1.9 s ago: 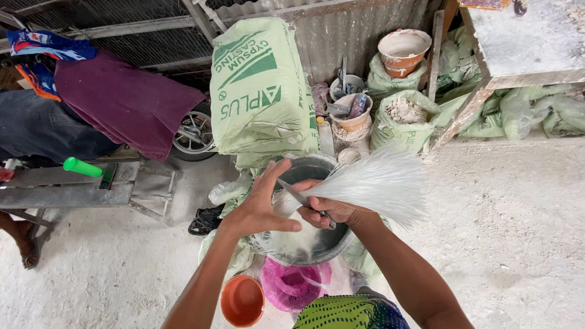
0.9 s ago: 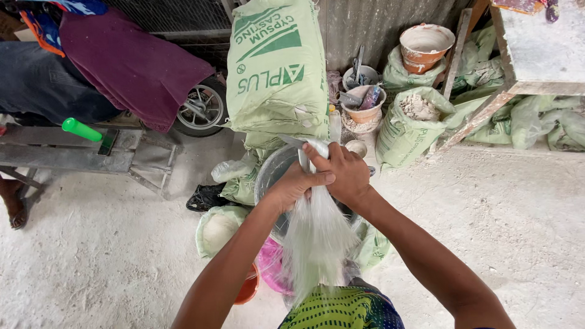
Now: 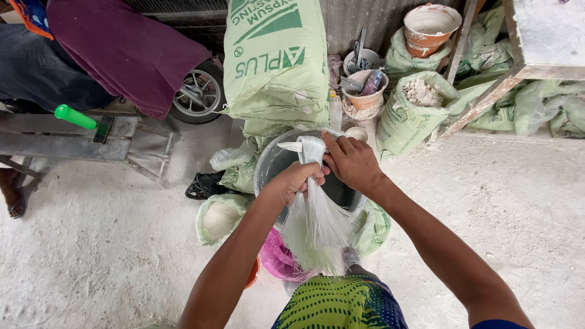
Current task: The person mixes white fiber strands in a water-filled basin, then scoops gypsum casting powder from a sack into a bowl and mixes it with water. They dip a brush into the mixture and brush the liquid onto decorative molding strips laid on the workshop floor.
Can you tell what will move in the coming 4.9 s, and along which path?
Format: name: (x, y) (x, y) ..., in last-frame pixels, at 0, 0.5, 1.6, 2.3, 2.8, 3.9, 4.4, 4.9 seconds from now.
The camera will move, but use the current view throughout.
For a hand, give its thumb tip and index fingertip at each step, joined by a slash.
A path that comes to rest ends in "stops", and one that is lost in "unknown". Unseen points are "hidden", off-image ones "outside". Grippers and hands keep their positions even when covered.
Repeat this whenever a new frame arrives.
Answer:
bundle of white fiber strands: (313, 201) (319, 199) (312, 143) (312, 166) (307, 240) (308, 189) (303, 204) (309, 214)
small metal knife: (300, 147) hidden (293, 54) (347, 84) (358, 230) (284, 178) (290, 154) (293, 174)
left hand: (318, 173)/(325, 175) (319, 157)/(320, 163) (322, 139)/(289, 103) (307, 192)/(302, 198) (296, 250)/(290, 255) (283, 202)/(294, 195) (316, 189)/(316, 177) (314, 194)/(319, 194)
right hand: (327, 158)/(325, 132) (321, 146)/(322, 136) (291, 101)/(300, 59) (331, 105)/(342, 82) (349, 232)/(356, 223) (298, 189)/(290, 172) (306, 174)/(290, 156) (322, 180)/(319, 159)

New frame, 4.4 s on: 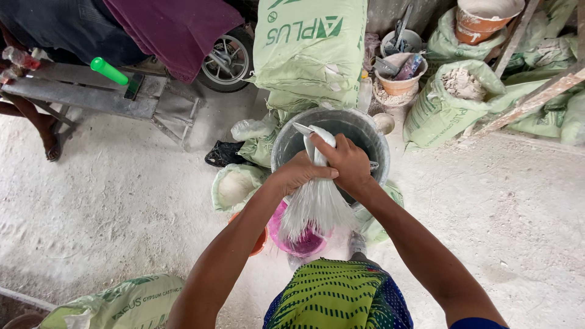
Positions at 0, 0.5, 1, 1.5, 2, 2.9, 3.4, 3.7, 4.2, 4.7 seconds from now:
bundle of white fiber strands: (317, 187) (322, 198) (330, 217) (322, 239) (324, 187) (333, 180) (333, 180) (333, 180) (341, 185) (348, 160)
small metal knife: (313, 134) (312, 155) (352, 163) (384, 168) (423, 257) (326, 254) (300, 237) hidden hidden hidden
large grey plastic basin: (330, 164) (330, 164) (330, 164) (330, 164) (330, 164) (330, 164) (330, 164) (330, 164) (319, 170) (326, 149)
left hand: (334, 174)/(336, 162) (331, 179)/(336, 180) (332, 183)/(333, 190) (319, 191)/(322, 197) (307, 152)/(299, 173) (296, 317)/(291, 319) (272, 284)/(267, 282) (298, 219)/(279, 214) (298, 224)/(282, 227) (300, 208)/(291, 205)
right hand: (326, 157)/(312, 136) (341, 166)/(341, 143) (334, 171)/(337, 165) (383, 169)/(392, 182) (423, 257)/(428, 278) (318, 253)/(323, 257) (322, 258)/(323, 254) (347, 197)/(351, 194) (324, 195)/(340, 188) (354, 151)/(362, 139)

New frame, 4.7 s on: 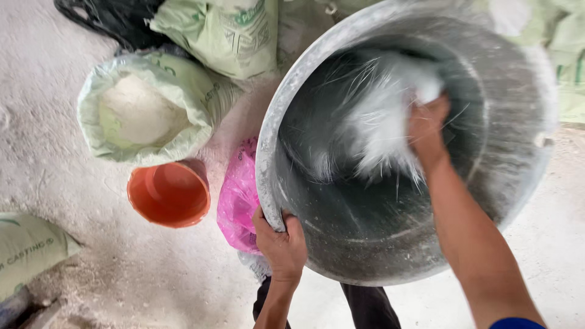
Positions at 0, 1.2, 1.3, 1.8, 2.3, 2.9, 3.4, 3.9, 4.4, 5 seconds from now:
bundle of white fiber strands: (379, 114) (346, 166) (352, 160) (383, 127) (381, 141) (346, 131) (362, 180) (391, 103) (388, 137) (354, 135)
large grey plastic basin: (405, 142) (370, 126) (361, 132) (396, 139) (406, 153) (407, 129) (332, 115) (405, 141) stops
left hand: (287, 215)/(269, 201) (280, 235)/(264, 224) (279, 234)/(263, 225) (291, 216)/(279, 211) (299, 161)/(245, 139) (286, 170)/(235, 151) (277, 183)/(230, 168) (281, 162)/(256, 149) (281, 153)/(255, 140) (278, 156)/(247, 140)
right hand: (397, 101)/(418, 78) (330, 108)/(340, 97) (322, 126)/(332, 116) (405, 120)/(421, 109) (388, 144)/(411, 108) (362, 112)/(378, 93) (322, 161)/(326, 147) (420, 112)/(432, 92) (388, 149)/(426, 100) (382, 138)/(393, 106)

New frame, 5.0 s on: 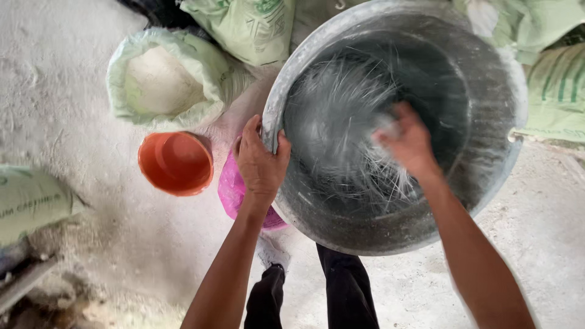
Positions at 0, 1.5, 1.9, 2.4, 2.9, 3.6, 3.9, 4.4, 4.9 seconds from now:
bundle of white fiber strands: (352, 128) (377, 127) (369, 133) (365, 129) (355, 131) (351, 132) (345, 132) (344, 128) (350, 117)
large grey plastic basin: (395, 126) (394, 129) (396, 126) (394, 129) (390, 130) (391, 127) (392, 125) (385, 115) (351, 115)
left hand: (281, 134)/(255, 115) (279, 136)/(266, 132) (279, 132)/(267, 129) (278, 135)/(265, 132) (277, 136)/(265, 132) (279, 135)/(265, 128) (280, 138)/(266, 134) (276, 142)/(266, 138) (279, 151)/(271, 138)
right hand: (378, 134)/(391, 105) (392, 130)/(415, 106) (360, 159)/(397, 117) (357, 147)/(388, 111) (366, 158)/(379, 129) (378, 156)/(388, 135) (407, 143)/(414, 138) (385, 134)/(383, 124) (285, 110)/(291, 99)

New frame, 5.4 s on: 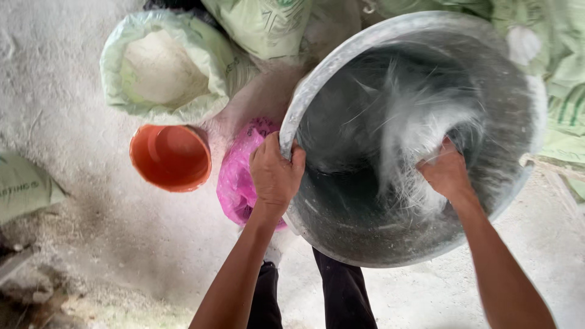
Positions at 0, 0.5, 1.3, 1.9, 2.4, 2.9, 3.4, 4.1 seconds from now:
bundle of white fiber strands: (402, 137) (370, 133) (384, 136) (351, 122) (339, 118) (358, 138) (375, 127) (377, 119)
large grey plastic basin: (413, 139) (413, 141) (410, 141) (412, 135) (412, 132) (362, 129) (416, 136) (416, 134)
left hand: (296, 145)/(286, 141) (293, 138)/(281, 133) (289, 143)/(279, 135) (288, 144)/(277, 143) (288, 154)/(280, 146) (291, 163)/(278, 147) (292, 143)/(280, 132) (291, 138)/(278, 127)
right hand: (430, 155)/(445, 141) (383, 156)/(419, 122) (413, 142)/(448, 115) (389, 133)/(383, 145) (367, 117)/(377, 113) (286, 154)/(295, 140) (389, 146)/(408, 122) (376, 132)/(399, 106)

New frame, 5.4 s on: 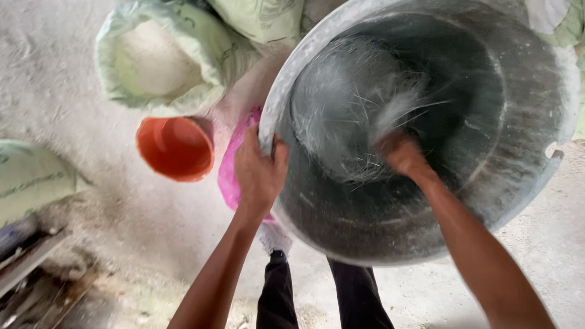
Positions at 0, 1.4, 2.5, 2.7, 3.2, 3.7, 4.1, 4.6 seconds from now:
bundle of white fiber strands: (356, 110) (396, 121) (387, 128) (373, 123) (372, 123) (364, 117) (358, 112) (358, 113)
right hand: (381, 140)/(380, 134) (398, 133)/(426, 104) (411, 126)/(441, 93) (395, 136)/(422, 101) (405, 118)/(416, 96) (412, 123)/(435, 100) (376, 145)/(379, 120) (404, 137)/(412, 106)

